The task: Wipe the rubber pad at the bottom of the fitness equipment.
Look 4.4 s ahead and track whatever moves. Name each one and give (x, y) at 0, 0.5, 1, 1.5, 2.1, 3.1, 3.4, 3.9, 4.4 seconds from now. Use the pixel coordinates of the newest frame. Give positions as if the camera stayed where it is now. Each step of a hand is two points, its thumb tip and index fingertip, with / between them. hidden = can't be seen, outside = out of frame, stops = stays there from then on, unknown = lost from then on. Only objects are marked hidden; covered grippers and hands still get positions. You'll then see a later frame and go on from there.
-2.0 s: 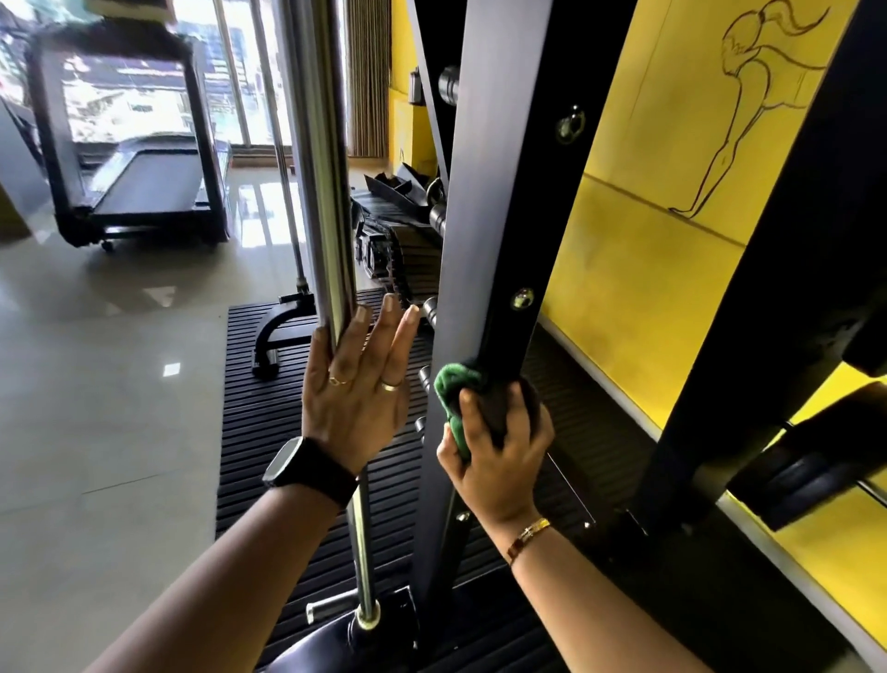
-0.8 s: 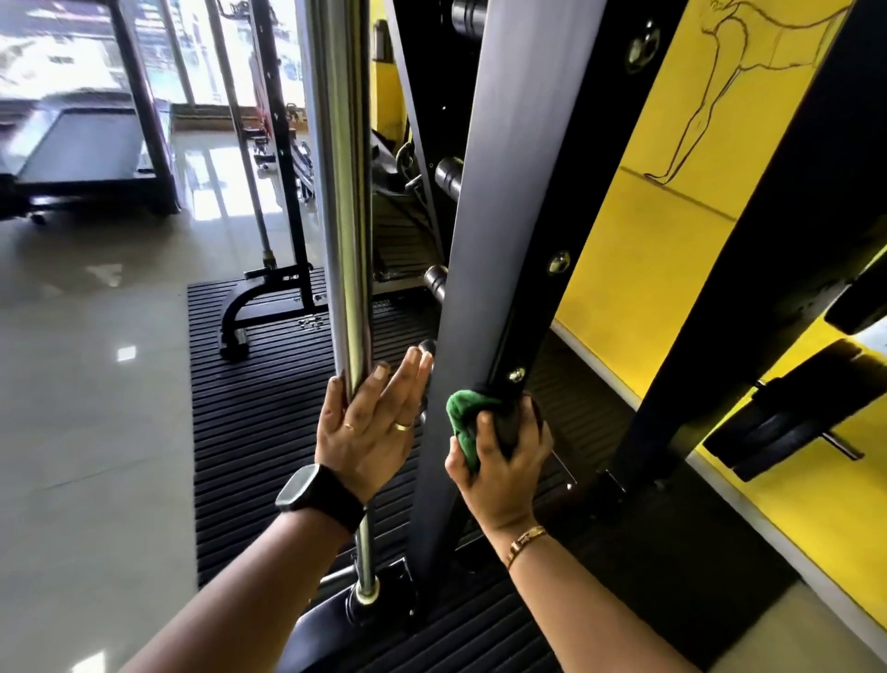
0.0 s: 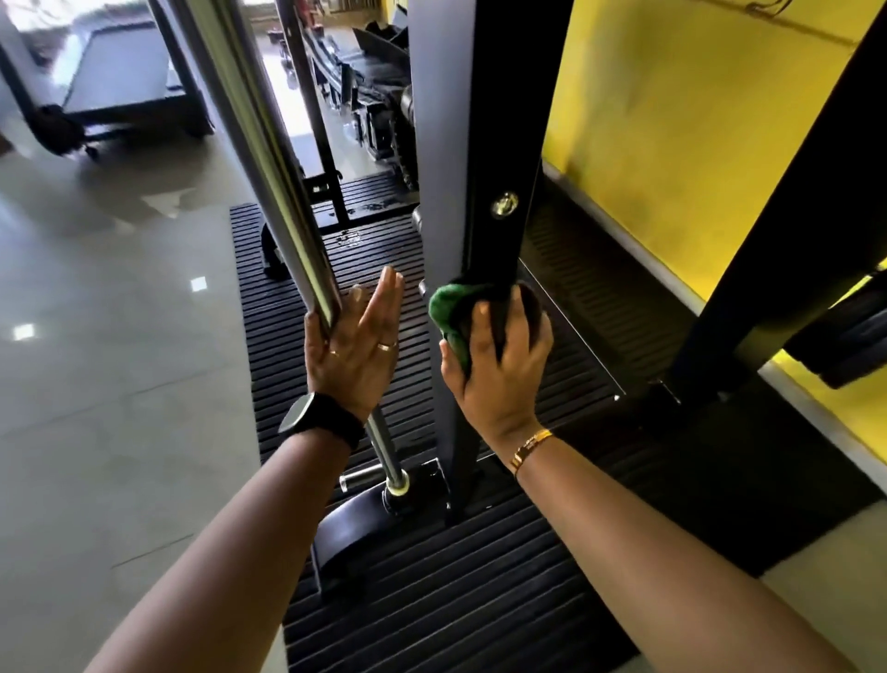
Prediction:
green and dark grey cleaning cloth: (474, 314) (473, 400) (483, 393) (472, 455) (463, 488) (441, 485) (455, 439) (480, 175) (423, 371)
left hand: (387, 324)/(406, 277) (396, 352)/(413, 330) (408, 405)/(422, 378) (402, 444)/(428, 424) (411, 473)/(425, 453) (390, 484)/(401, 455) (399, 430)/(410, 393) (318, 246)/(305, 131) (183, 240)/(195, 144)
right hand: (445, 336)/(489, 284) (453, 406)/(492, 381) (476, 407)/(515, 374) (489, 445)/(495, 428) (473, 474)/(468, 472) (456, 466)/(465, 463) (463, 413)/(477, 402) (469, 136)/(578, 74) (374, 343)/(409, 263)

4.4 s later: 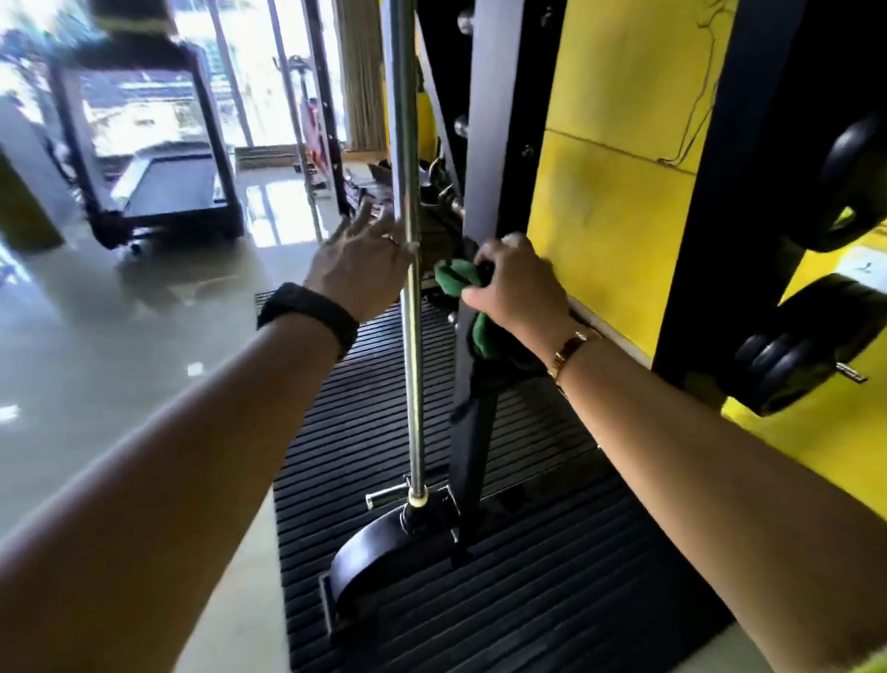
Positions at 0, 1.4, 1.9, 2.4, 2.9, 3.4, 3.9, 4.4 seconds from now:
green and dark grey cleaning cloth: (481, 308) (406, 470) (252, 537) (53, 555) (46, 442) (71, 346) (126, 315) (230, 320)
left hand: (407, 239)/(401, 212) (357, 445)/(338, 424) (188, 514)/(185, 485) outside outside (13, 334)/(26, 328) (81, 287)/(105, 282) (199, 286)/(221, 284)
right hand: (462, 291)/(475, 261) (412, 469)/(400, 441) (248, 543)/(248, 503) (56, 564)/(61, 523) (44, 442)/(53, 418) (70, 349)/(80, 332) (125, 320)/(139, 309) (230, 323)/(243, 317)

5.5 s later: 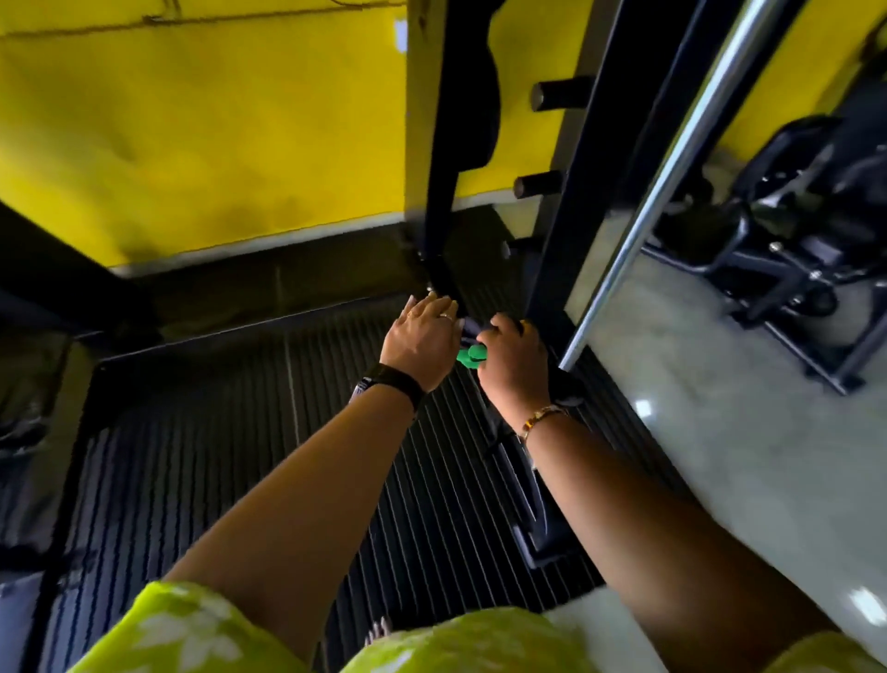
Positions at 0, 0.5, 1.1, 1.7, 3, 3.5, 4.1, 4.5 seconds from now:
green and dark grey cleaning cloth: (477, 352) (581, 403) (621, 417) (592, 478) (567, 506) (567, 516) (571, 518) (572, 533)
left hand: (456, 316)/(453, 296) (567, 360)/(573, 340) (574, 365)/(589, 357) (562, 432)/(580, 427) (552, 465)/(570, 458) (550, 489)/(582, 483) (570, 484)/(594, 480) (543, 495)/(572, 508)
right hand: (487, 355)/(485, 342) (584, 410)/(587, 390) (614, 436)/(624, 419) (575, 494)/(588, 481) (576, 496)/(589, 503) (571, 513)/(585, 513) (575, 512)/(582, 520) (560, 520)/(571, 526)

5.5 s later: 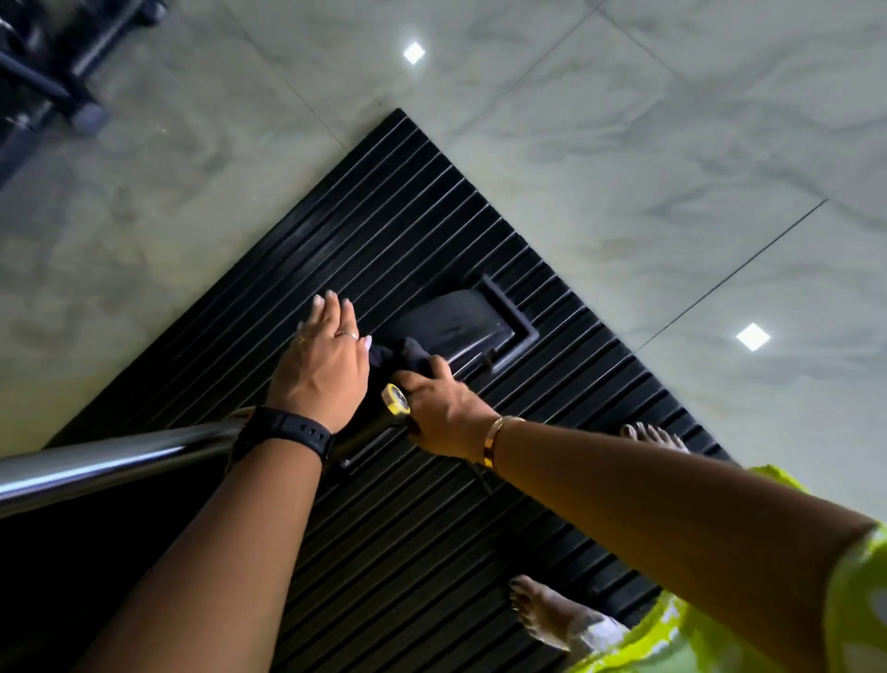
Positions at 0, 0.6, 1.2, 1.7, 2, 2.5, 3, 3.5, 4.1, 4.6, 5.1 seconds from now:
green and dark grey cleaning cloth: (405, 365) (306, 245) hidden hidden hidden hidden hidden hidden hidden hidden hidden
left hand: (359, 331)/(336, 294) (199, 287)/(140, 198) unknown
right hand: (409, 418)/(385, 384) (304, 380)/(268, 284) unknown

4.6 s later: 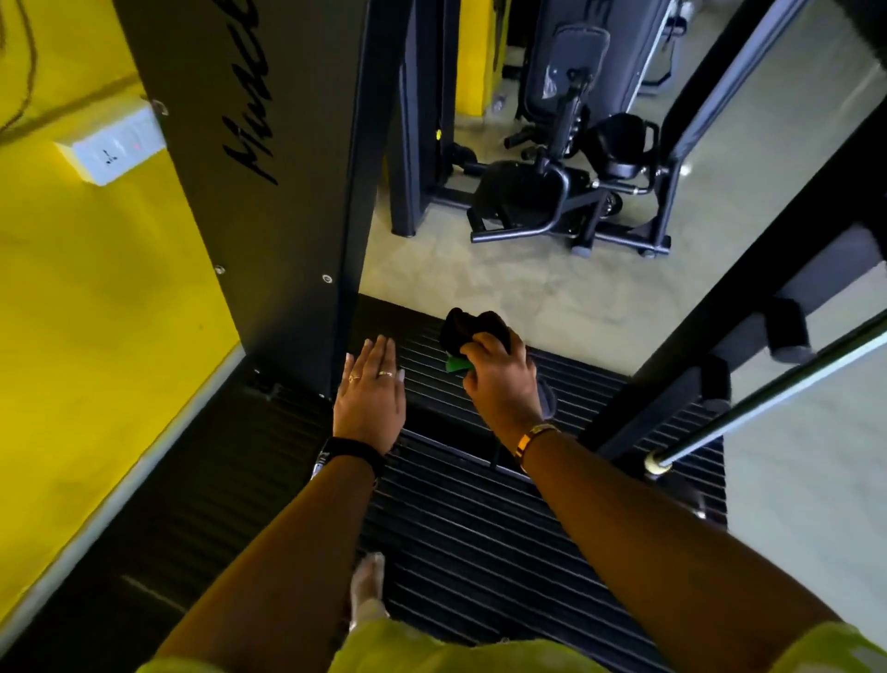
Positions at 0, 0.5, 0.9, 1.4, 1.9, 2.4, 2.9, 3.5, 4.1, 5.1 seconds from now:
green and dark grey cleaning cloth: (478, 343) (496, 360) (536, 405) (504, 438) (475, 435) (540, 452) (496, 442) (501, 445) (495, 442) (527, 455)
left hand: (396, 365)/(384, 331) (425, 352)/(430, 330) (467, 398)/(472, 382) (466, 414)/(468, 399) (460, 425)/(459, 416) (481, 434)/(482, 426) (467, 432)/(467, 425) stops
right hand: (475, 385)/(471, 363) (480, 383)/(486, 364) (526, 430)/(527, 410) (500, 454)/(503, 440) (458, 443)/(459, 426) (525, 463)/(537, 455) (479, 454)/(483, 443) (485, 459)/(491, 445) (480, 456)/(485, 443) (502, 455)/(516, 451)

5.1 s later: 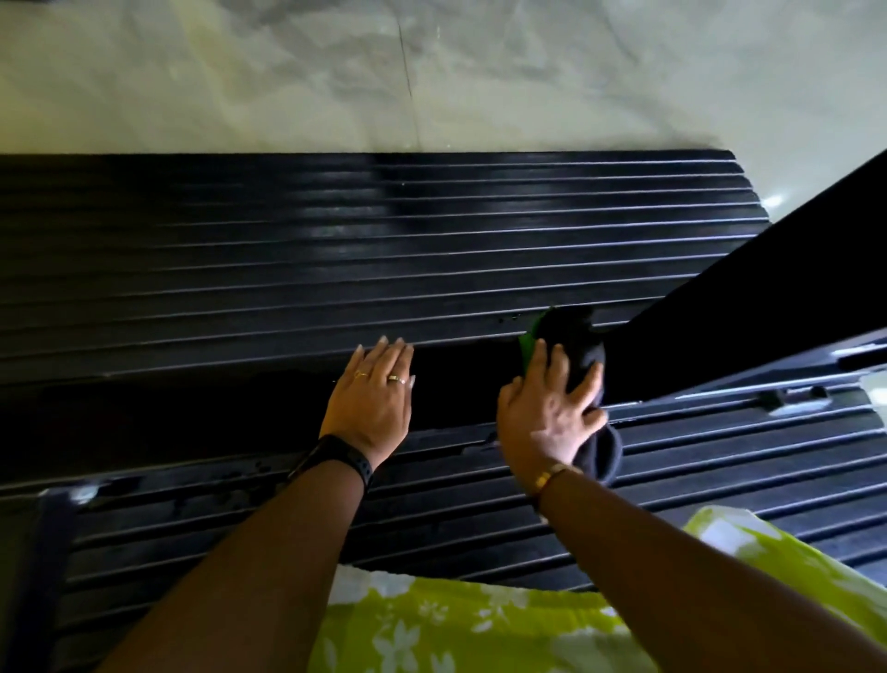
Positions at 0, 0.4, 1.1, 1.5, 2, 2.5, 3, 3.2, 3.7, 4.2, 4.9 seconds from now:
green and dark grey cleaning cloth: (565, 358) (525, 342) (575, 356) (440, 362) (391, 353) (330, 373) (298, 403) (319, 361) (205, 389) (78, 437) (11, 429)
left hand: (404, 377)/(399, 354) (406, 379)/(400, 356) (407, 381)/(400, 362) (348, 377)/(338, 350) (212, 406)/(202, 380) (195, 409)/(186, 373) (186, 424)/(171, 375) (171, 425)/(159, 375) (29, 488)/outside outside outside
right hand: (510, 388)/(528, 359) (494, 372)/(494, 330) (534, 378)/(548, 335) (395, 424)/(395, 363) (347, 400)/(350, 347) (341, 427)/(317, 395) (318, 463)/(289, 425) (301, 405)/(285, 367) (228, 446)/(218, 417) (114, 490)/(74, 460) (49, 469)/(17, 453)

